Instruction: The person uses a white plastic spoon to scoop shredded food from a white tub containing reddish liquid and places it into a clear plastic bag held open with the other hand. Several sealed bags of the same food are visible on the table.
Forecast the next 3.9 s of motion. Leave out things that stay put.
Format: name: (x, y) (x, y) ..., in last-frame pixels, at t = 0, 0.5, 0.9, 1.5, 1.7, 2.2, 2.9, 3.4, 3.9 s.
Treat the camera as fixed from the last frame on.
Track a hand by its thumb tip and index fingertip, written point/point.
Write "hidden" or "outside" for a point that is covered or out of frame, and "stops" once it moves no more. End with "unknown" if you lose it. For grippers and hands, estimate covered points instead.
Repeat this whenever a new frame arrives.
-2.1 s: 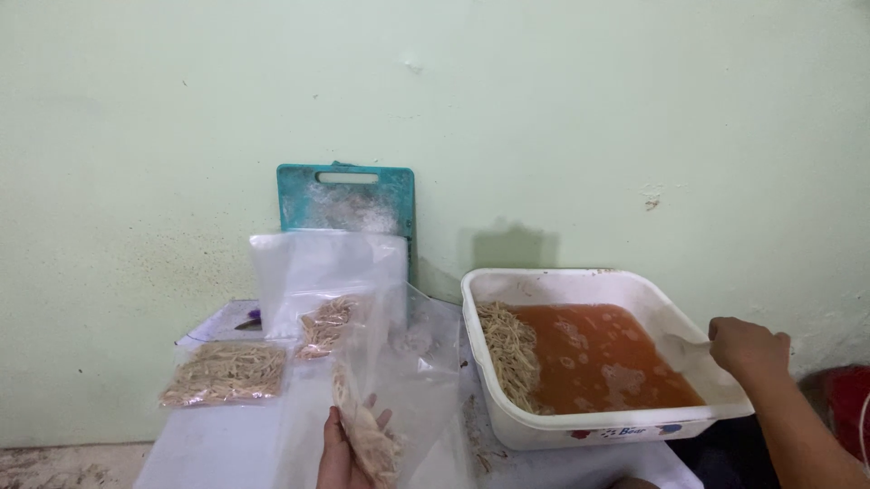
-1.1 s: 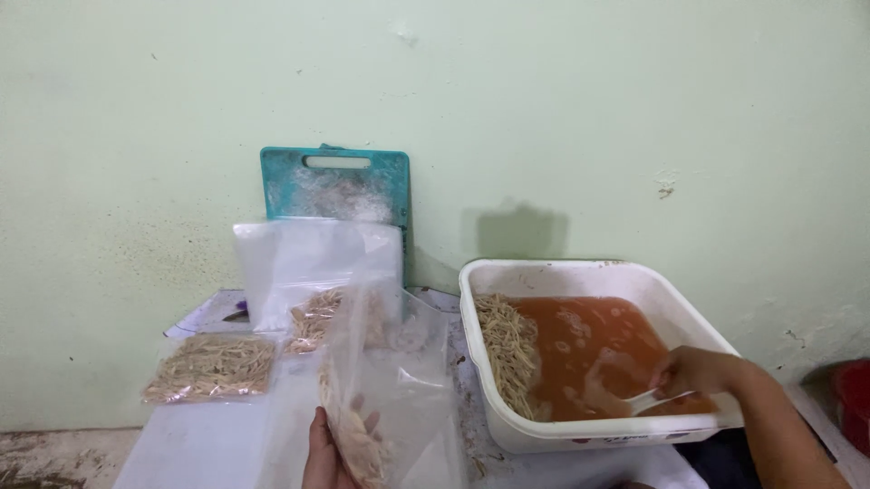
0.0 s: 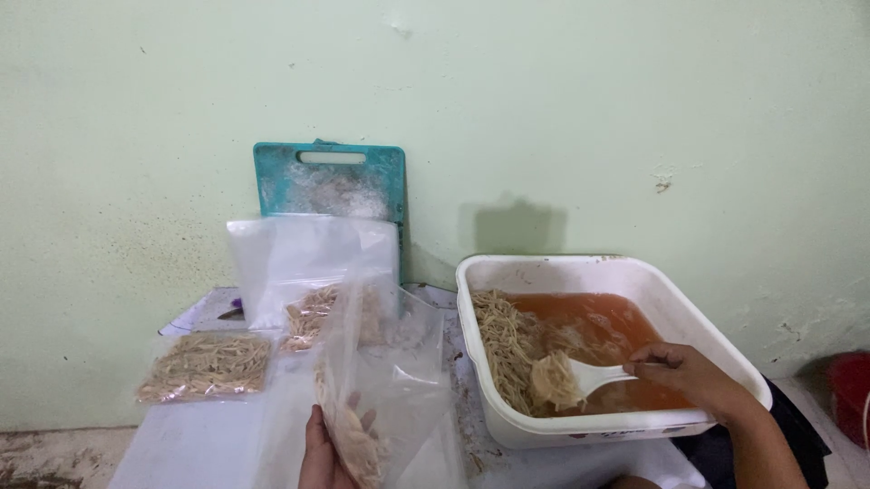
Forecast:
white plastic spoon: (587, 376) (582, 329) (587, 329) (590, 327) (589, 327) (591, 326) stops
right hand: (635, 371)/(627, 375) (622, 368)/(628, 348) (616, 374)/(634, 355) (618, 376)/(638, 352) (616, 374)/(633, 352) (616, 372)/(638, 354) (620, 375)/(640, 348) (619, 370)/(642, 351) (627, 374)/(642, 355)

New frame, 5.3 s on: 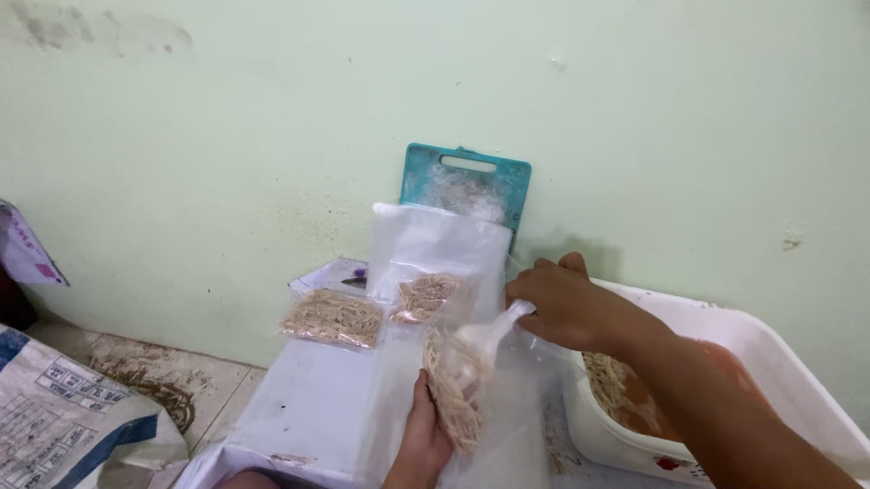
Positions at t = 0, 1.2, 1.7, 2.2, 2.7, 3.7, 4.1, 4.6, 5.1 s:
white plastic spoon: (489, 334) (717, 312) (695, 382) (743, 367) (802, 429) (682, 400) (682, 387) (721, 366) (689, 353)
right hand: (530, 323)/(518, 318) (786, 343)/(786, 324) (733, 410)/(744, 392) (776, 407)/(781, 387) (824, 437)/(828, 427) (718, 411)/(703, 385) (736, 401)/(733, 401) (785, 392)/(779, 391) (732, 392)/(736, 378)

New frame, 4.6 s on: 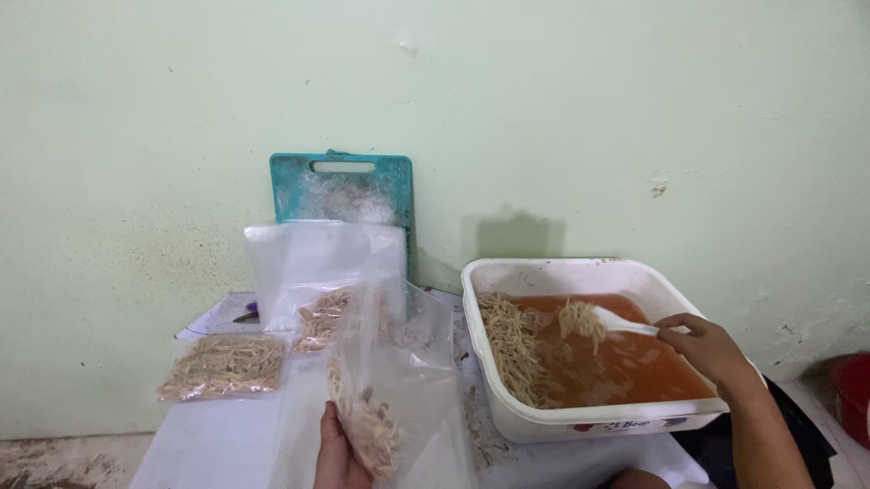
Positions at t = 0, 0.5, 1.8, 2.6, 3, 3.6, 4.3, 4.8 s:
white plastic spoon: (609, 322) (580, 316) (577, 319) (578, 314) (576, 315) (576, 317) (564, 340) (560, 339)
right hand: (661, 334)/(658, 333) (619, 345)/(622, 330) (614, 351)/(619, 337) (620, 355)/(620, 330) (619, 354)/(620, 329) (620, 356)/(627, 334) (594, 363)/(602, 349) (598, 364)/(601, 350)

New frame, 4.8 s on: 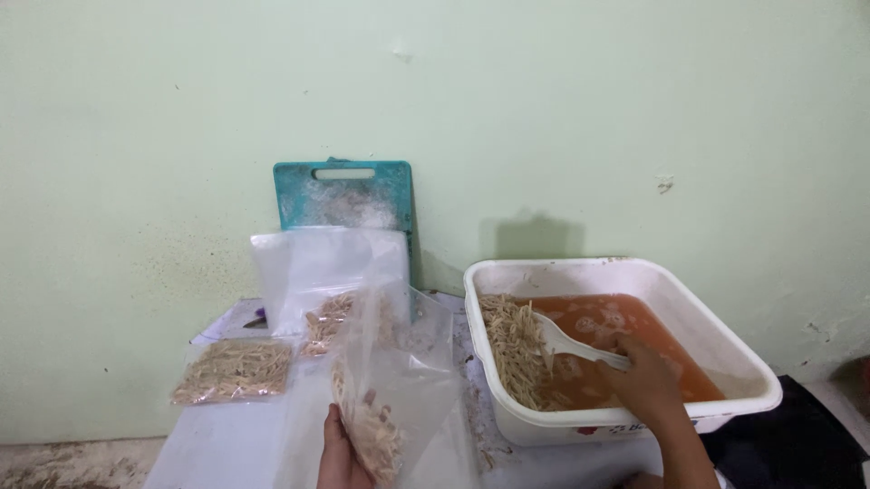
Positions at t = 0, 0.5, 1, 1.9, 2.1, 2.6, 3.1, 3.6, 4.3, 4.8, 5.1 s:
white plastic spoon: (563, 344) (583, 302) (453, 277) (388, 321) (400, 333) (603, 270) (560, 355) (546, 366) (549, 368) (550, 364) (550, 354)
left hand: (334, 409)/(372, 395) (334, 410)/(377, 397) (330, 409)/(372, 394) (319, 412)/(356, 394) (322, 411)/(354, 392) (330, 410)/(360, 393) (329, 410)/(363, 396) (328, 409)/(361, 394) (367, 418)/(364, 408) (370, 422)/(362, 408) (364, 412)/(362, 401)
right hand: (601, 368)/(605, 353) (625, 336)/(634, 321) (515, 266)/(506, 248) (426, 305)/(422, 293) (443, 333)/(441, 319) (643, 303)/(653, 284) (622, 376)/(609, 367) (598, 381)/(605, 378) (595, 393)/(613, 387) stops

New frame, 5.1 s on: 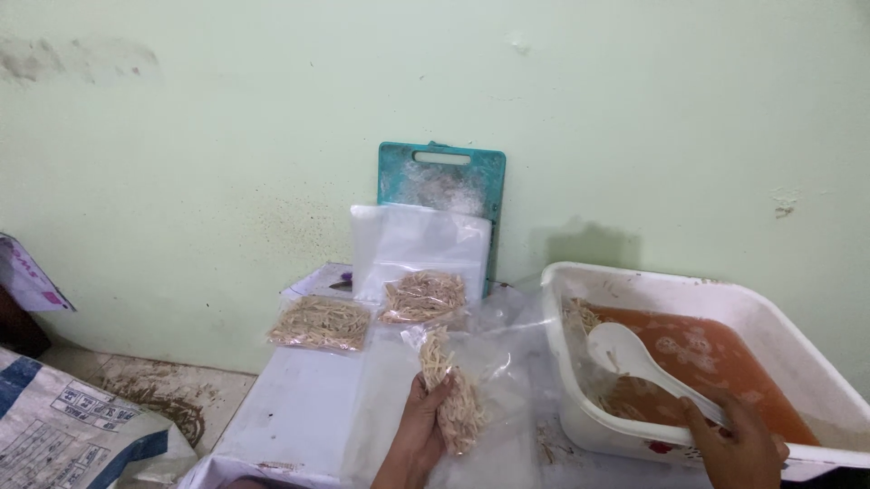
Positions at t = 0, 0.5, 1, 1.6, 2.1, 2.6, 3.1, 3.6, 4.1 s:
white plastic spoon: (639, 363) (643, 362) (647, 379) (799, 378) (850, 439) (747, 395) (690, 352) (681, 336) (682, 332)
open clear plastic bag of shredded food: (480, 376) (469, 362) (461, 363) (465, 369) (465, 368) (462, 368) stops
left hand: (448, 382)/(444, 372) (437, 377)/(436, 375) (425, 370)/(445, 363) (425, 375)/(442, 370) (425, 374)/(446, 369) (423, 373)/(443, 368) (417, 382)/(442, 377) stops
right hand: (684, 408)/(702, 407) (695, 412)/(708, 410) (724, 417)/(719, 409) (864, 391)/(850, 394) (868, 434)/outside (773, 403)/(779, 400) (707, 364)/(711, 360) (700, 355)/(705, 342) (709, 353)/(724, 349)

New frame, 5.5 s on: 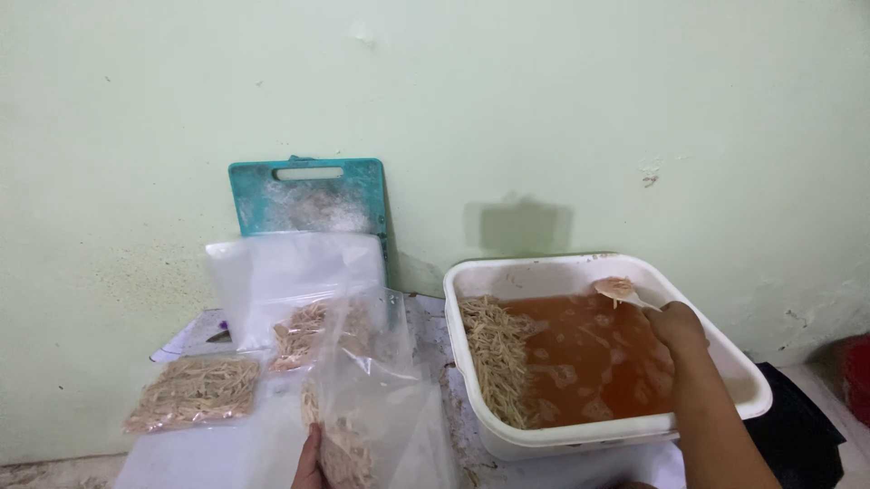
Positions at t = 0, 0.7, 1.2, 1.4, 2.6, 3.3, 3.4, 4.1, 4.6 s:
white plastic spoon: (627, 296) (615, 277) (583, 304) (584, 303) (573, 306) (453, 295) (425, 320) (338, 394) (375, 366)
left hand: (315, 428)/(342, 412) (314, 430)/(340, 416) (316, 427)/(343, 413) (315, 427)/(343, 412) (315, 426)/(341, 412) (315, 425)/(337, 415) (311, 430)/(335, 419) (295, 435)/(334, 411) (299, 433)/(329, 418)
right hand: (645, 310)/(659, 322) (641, 312)/(655, 305) (617, 343)/(629, 331) (620, 341)/(625, 333) (609, 347)/(621, 340) (523, 324)/(532, 303) (496, 327)/(498, 312) (372, 371)/(374, 357) (406, 339)/(405, 325)

